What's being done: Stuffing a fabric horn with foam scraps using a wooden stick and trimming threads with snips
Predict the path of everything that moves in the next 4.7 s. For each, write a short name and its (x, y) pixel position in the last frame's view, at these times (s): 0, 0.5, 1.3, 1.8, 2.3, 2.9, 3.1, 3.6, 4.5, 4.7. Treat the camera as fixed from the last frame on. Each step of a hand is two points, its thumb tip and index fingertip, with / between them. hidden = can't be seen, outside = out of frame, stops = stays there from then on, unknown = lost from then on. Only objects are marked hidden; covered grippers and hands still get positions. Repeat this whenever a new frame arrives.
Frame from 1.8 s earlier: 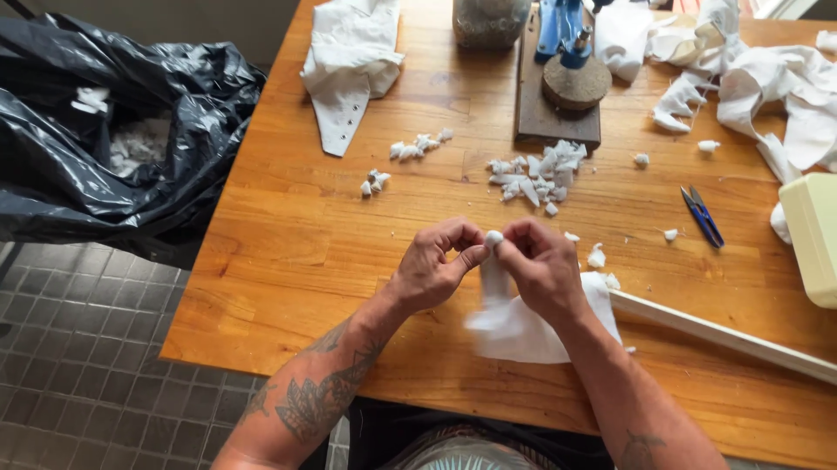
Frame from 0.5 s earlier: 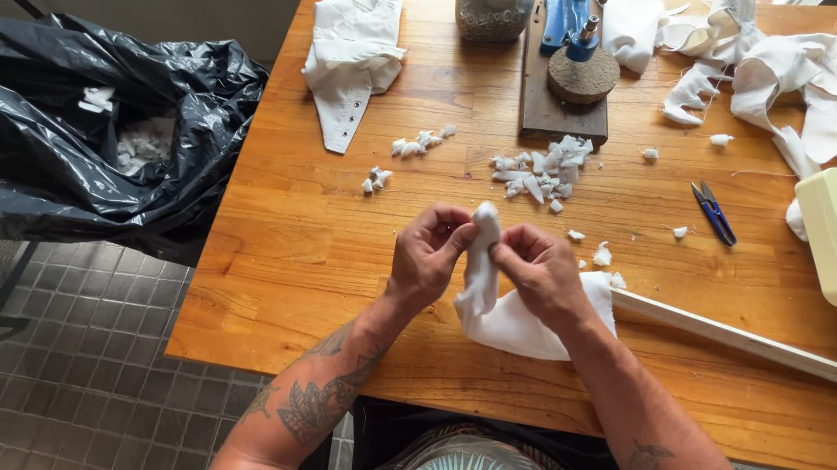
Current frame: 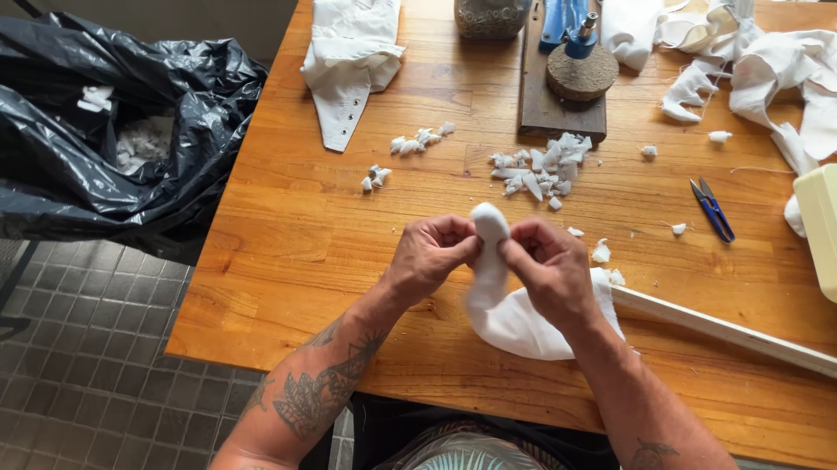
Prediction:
white fabric horn: (500, 316) (504, 314) (515, 303) (490, 313) (490, 313) (517, 298) (499, 316) (502, 314) (503, 305) (486, 326)
right hand: (496, 246)/(497, 244) (498, 241)/(499, 241) (494, 234)/(494, 230) (487, 236)/(491, 226) (486, 242)/(487, 236) (488, 234)/(487, 231) (484, 237)/(484, 233) (486, 231)/(489, 228) (488, 235)/(489, 231) (484, 240)/(485, 235)

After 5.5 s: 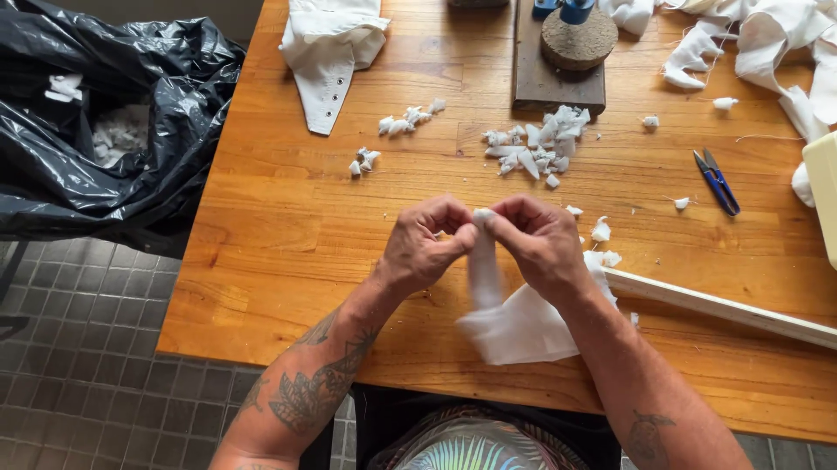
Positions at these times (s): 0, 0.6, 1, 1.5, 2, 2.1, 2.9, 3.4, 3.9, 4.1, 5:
white fabric horn: (504, 316) (469, 271) (460, 257) (468, 257) (414, 213) (405, 217) (393, 203) (347, 222) (324, 232) (350, 224) (427, 219)
bunch of white foam scraps: (539, 144) (539, 144) (539, 144) (539, 144) (539, 144) (539, 144) (539, 144) (539, 144) (539, 144) (546, 129) (635, 224)
left hand: (476, 225)/(476, 225) (427, 183)/(436, 178) (459, 202)/(457, 191) (471, 213)/(461, 196) (374, 165)/(346, 149) (361, 167)/(330, 149) (389, 223)/(400, 230) (273, 266)/(295, 264) (295, 270)/(308, 281) (401, 250)/(403, 251) (533, 226)/(547, 214)
right hand: (481, 221)/(480, 217) (468, 236)/(468, 217) (463, 237)/(471, 209) (468, 234)/(476, 202) (532, 250)/(530, 224) (545, 269)/(545, 238) (541, 276)/(515, 252) (382, 223)/(378, 155) (432, 131)/(442, 132) (492, 153)/(535, 137) (657, 179)/(611, 201)

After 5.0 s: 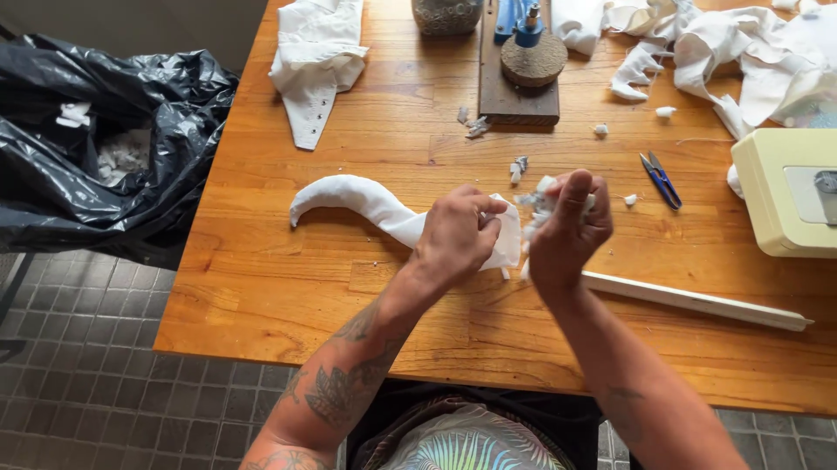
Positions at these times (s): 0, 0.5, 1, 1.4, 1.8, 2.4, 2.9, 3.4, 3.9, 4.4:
white fabric horn: (399, 219) (394, 210) (403, 214) (390, 210) (388, 204) (384, 203) (386, 203) (377, 198) (365, 192) (368, 196)
bunch of white foam scraps: (552, 202) (509, 193) (509, 203) (491, 197) (479, 219) (469, 221) (472, 221) (454, 203) hidden hidden
left hand: (494, 222)/(505, 211) (480, 199)/(498, 172) (506, 207)/(509, 185) (475, 199)/(476, 185) (465, 219)/(486, 201) (452, 226)/(477, 206) (468, 218)/(470, 201) (454, 209)/(451, 187) (433, 203)/(443, 180) (441, 215)/(456, 185)
right hand: (585, 172)/(553, 194) (519, 182)/(499, 212) (528, 171)/(497, 190) (483, 214)/(470, 173) (468, 218)/(477, 180) (475, 215)/(480, 210) (469, 206)/(480, 205) (467, 204)/(458, 196) (450, 250)/(438, 224) (460, 217)/(473, 224)

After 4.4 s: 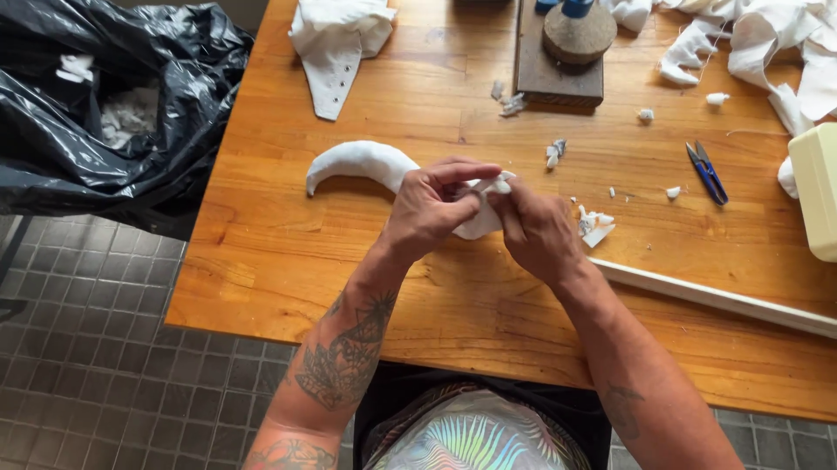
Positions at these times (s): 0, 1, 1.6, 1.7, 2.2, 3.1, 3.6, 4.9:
white fabric horn: (398, 171) (405, 164) (398, 149) (398, 149) (387, 140) (385, 138) (387, 140) (378, 146)
left hand: (475, 196)/(495, 165) (477, 207)/(502, 155) (447, 189)/(457, 134) (445, 188)/(453, 131) (431, 176)/(430, 121) (431, 177)/(431, 123) (438, 166)/(432, 121) (448, 169)/(462, 140)
right hand: (493, 199)/(507, 208) (480, 231)/(473, 216) (539, 255)/(568, 199) (542, 253)/(556, 204) (580, 139)/(604, 151) (488, 244)/(501, 183) (474, 215)/(482, 208) (473, 129)/(482, 104)

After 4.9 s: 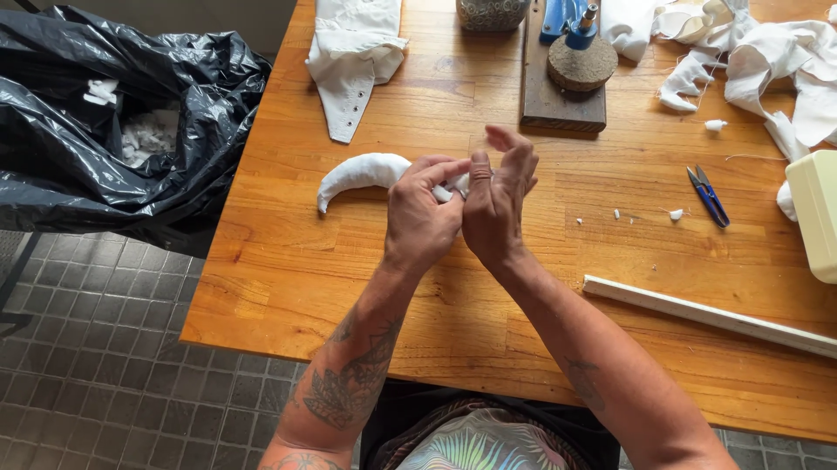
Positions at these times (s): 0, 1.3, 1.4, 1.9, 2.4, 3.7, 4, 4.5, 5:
white fabric horn: (391, 170) (379, 168) (378, 168) (380, 169) (431, 194) (394, 163) (421, 174) (440, 190) (464, 209)
left hand: (458, 191)/(471, 164) (430, 188)/(444, 167) (432, 190)/(445, 168) (445, 196)/(458, 185) (443, 179)/(453, 160) (432, 198)/(462, 166) (456, 220)/(492, 186) (485, 214)/(489, 205) (519, 251)/(515, 250)
right hand: (483, 155)/(491, 131) (477, 231)/(438, 200) (473, 227)/(445, 205) (443, 200)/(443, 183) (431, 268)/(415, 254) (453, 223)/(444, 226) (457, 243)/(453, 233) (504, 260)/(492, 258) (616, 257)/(582, 266)

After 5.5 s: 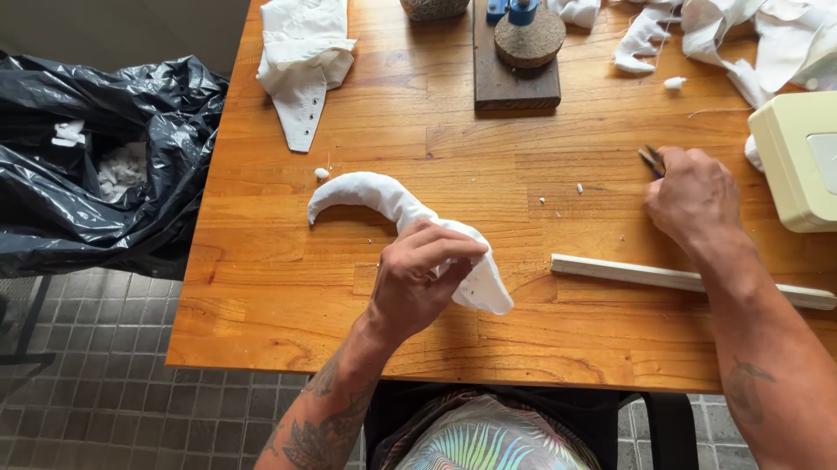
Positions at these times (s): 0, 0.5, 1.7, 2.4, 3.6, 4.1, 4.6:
blue thread snips: (654, 162) (545, 295) (526, 315) (515, 341) (514, 336) (513, 335) (521, 330)
left hand: (477, 252)/(481, 249) (471, 284)/(480, 285) (469, 293)/(485, 289) (479, 291)/(486, 296) stops
right hand: (661, 181)/(659, 155) (510, 308)/(513, 304) (529, 336)/(500, 339) (517, 342)/(497, 367) (516, 324)/(499, 358) (512, 322)/(501, 357) (523, 321)/(508, 348)

